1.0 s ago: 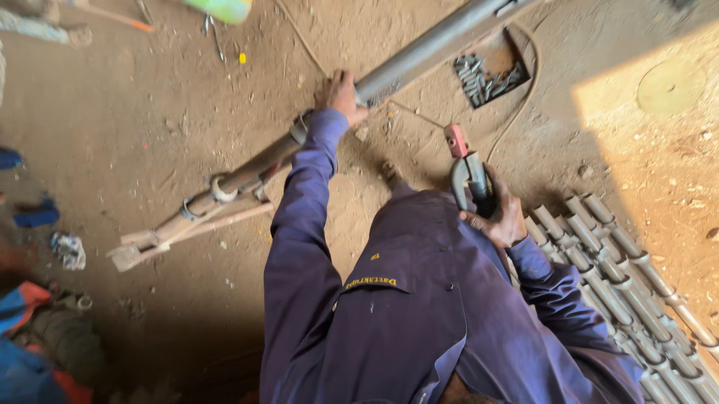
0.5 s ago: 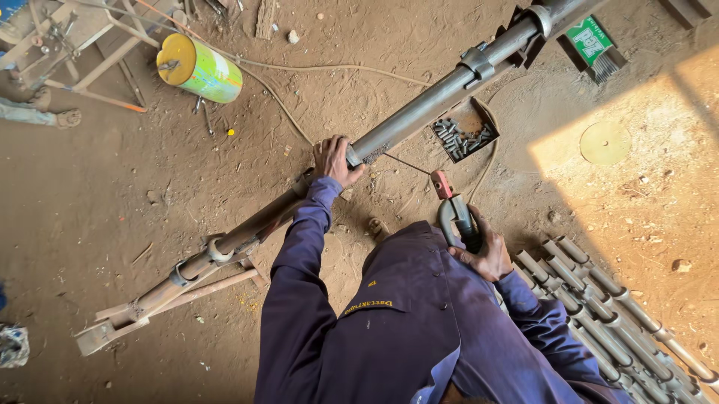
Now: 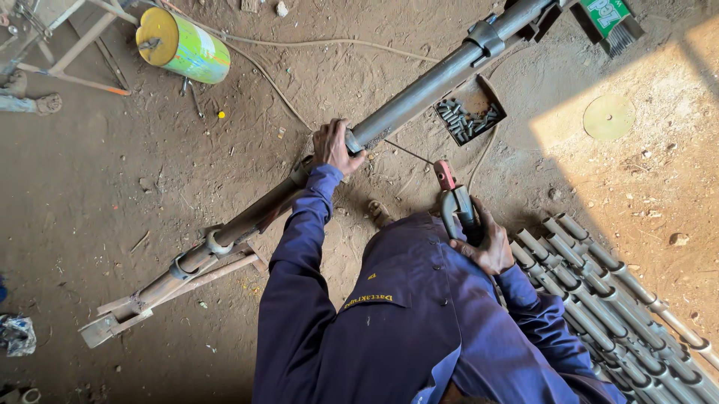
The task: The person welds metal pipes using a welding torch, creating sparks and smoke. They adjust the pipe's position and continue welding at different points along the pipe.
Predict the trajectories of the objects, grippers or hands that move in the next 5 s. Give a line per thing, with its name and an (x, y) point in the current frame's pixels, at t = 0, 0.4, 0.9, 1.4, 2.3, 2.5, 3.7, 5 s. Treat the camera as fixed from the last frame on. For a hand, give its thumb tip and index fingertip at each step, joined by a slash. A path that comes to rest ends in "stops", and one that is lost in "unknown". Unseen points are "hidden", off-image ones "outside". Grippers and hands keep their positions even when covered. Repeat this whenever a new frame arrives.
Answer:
red and black welding electrode holder: (456, 204) (455, 203) (458, 208) (454, 210) (441, 214) (441, 213) (438, 206) (477, 196)
right hand: (450, 243)/(474, 197) (450, 243)/(474, 196) (454, 247)/(477, 199) (450, 256)/(474, 203) (439, 260)/(461, 206) (439, 259)/(460, 205) (437, 245)/(456, 196) (466, 233)/(494, 192)

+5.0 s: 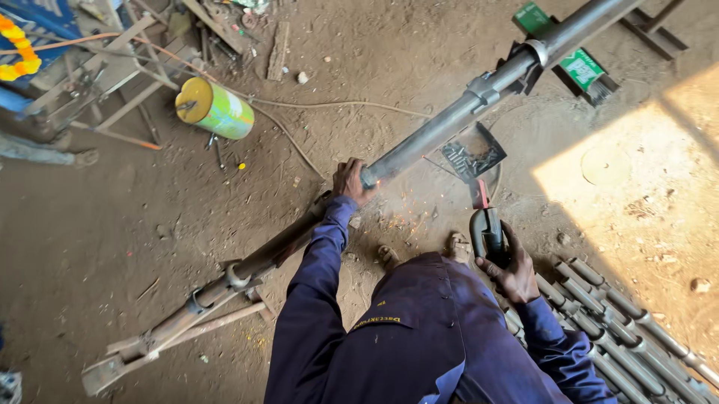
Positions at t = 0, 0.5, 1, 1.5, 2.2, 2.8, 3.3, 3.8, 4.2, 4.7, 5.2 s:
red and black welding electrode holder: (486, 227) (495, 236) (495, 262) (518, 249) (551, 232) (531, 204) (516, 196) (504, 193) (492, 169) (516, 149) (500, 150)
left hand: (376, 187)/(364, 166) (383, 187)/(368, 159) (391, 188)/(376, 160) (381, 183)/(371, 162) (373, 185)/(362, 164) (376, 183)/(364, 162) (379, 185)/(366, 165) (377, 185)/(365, 166) (371, 190)/(359, 167) (365, 197)/(354, 166) (344, 194)/(327, 176)
right hand: (478, 262)/(502, 222) (478, 268)/(512, 235) (474, 292)/(509, 265) (501, 282)/(533, 252) (536, 273)/(565, 233) (511, 241)/(549, 205) (499, 237)/(533, 197) (486, 238)/(522, 191) (483, 217)/(512, 168) (516, 198)/(538, 143) (505, 194)/(518, 144)

